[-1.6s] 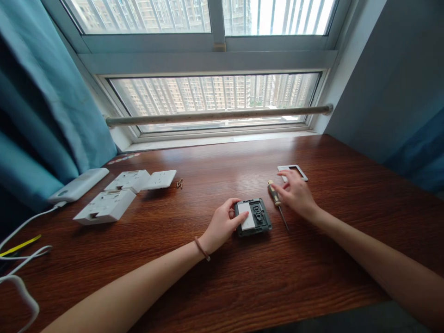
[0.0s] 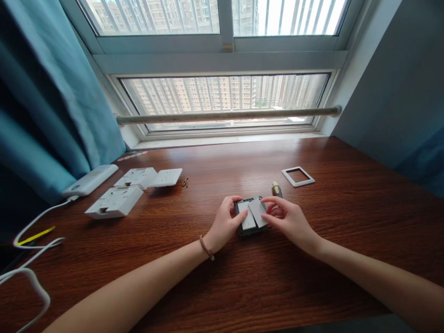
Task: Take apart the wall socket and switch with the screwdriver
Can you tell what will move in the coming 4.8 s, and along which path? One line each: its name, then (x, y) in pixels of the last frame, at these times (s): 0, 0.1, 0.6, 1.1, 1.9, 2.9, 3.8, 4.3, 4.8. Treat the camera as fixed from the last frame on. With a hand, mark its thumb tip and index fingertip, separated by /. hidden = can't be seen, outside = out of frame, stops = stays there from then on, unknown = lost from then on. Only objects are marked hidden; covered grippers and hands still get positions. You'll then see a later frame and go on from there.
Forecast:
left hand: (249, 211)/(244, 201) (249, 211)/(244, 202) (251, 213)/(246, 202) (251, 213)/(247, 196) (259, 225)/(253, 205) (256, 219)/(253, 206) (247, 202)/(254, 202) (264, 232)/(249, 194) (256, 236)/(246, 200)
right hand: (263, 216)/(262, 204) (263, 217)/(261, 208) (263, 213)/(262, 204) (260, 212)/(262, 202) (258, 218)/(268, 211) (267, 201)/(270, 205) (260, 227)/(265, 212) (267, 211)/(264, 200) (265, 217)/(259, 208)

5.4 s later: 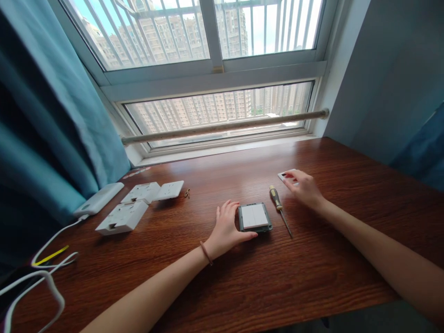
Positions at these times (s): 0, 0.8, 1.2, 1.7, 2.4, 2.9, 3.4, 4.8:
dark grey switch body: (254, 218) (253, 219) (255, 219) (255, 219) (255, 219) (253, 218) (253, 231) (258, 220)
white switch rocker: (259, 215) (259, 214) (260, 215) (260, 215) (260, 215) (258, 215) (259, 230) (263, 221)
white square switch frame: (291, 179) (260, 201) (253, 209) (255, 215) (255, 217) (253, 217) (254, 232) (258, 219)
left hand: (257, 235)/(244, 206) (256, 233)/(240, 196) (252, 226)/(238, 195) (252, 237)/(246, 201) (249, 244)/(245, 202) (244, 212)/(241, 204) (243, 212)/(242, 219) (252, 223)/(247, 203)
right hand: (285, 180)/(284, 175) (261, 218)/(269, 186) (267, 211)/(264, 199) (271, 209)/(268, 201) (268, 212)/(268, 201) (265, 216)/(266, 204) (262, 217)/(262, 219) (269, 205)/(270, 210)

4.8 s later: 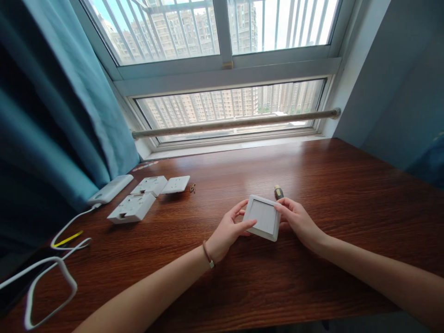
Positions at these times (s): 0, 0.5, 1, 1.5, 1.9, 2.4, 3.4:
dark grey switch body: (262, 218) (239, 224) (168, 209) (165, 208) stops
white switch rocker: (268, 219) (245, 223) (174, 206) (171, 206) stops
white square switch frame: (262, 217) (239, 224) (168, 208) (164, 207) stops
yellow and grey screwdriver: (280, 194) (280, 194) (280, 194) (280, 194) (280, 194) (284, 205) (200, 189)
left hand: (257, 221)/(252, 201) (231, 226)/(227, 215) (159, 214)/(155, 208) (156, 212)/(152, 209) (155, 211)/(155, 210) (194, 236)/(196, 224) (199, 197)/(198, 196)
right hand: (274, 204)/(275, 209) (270, 210)/(267, 213) (267, 209)/(267, 213) (267, 209)/(267, 212) (268, 206)/(268, 210) (278, 204)/(284, 201) (271, 215)/(265, 198)

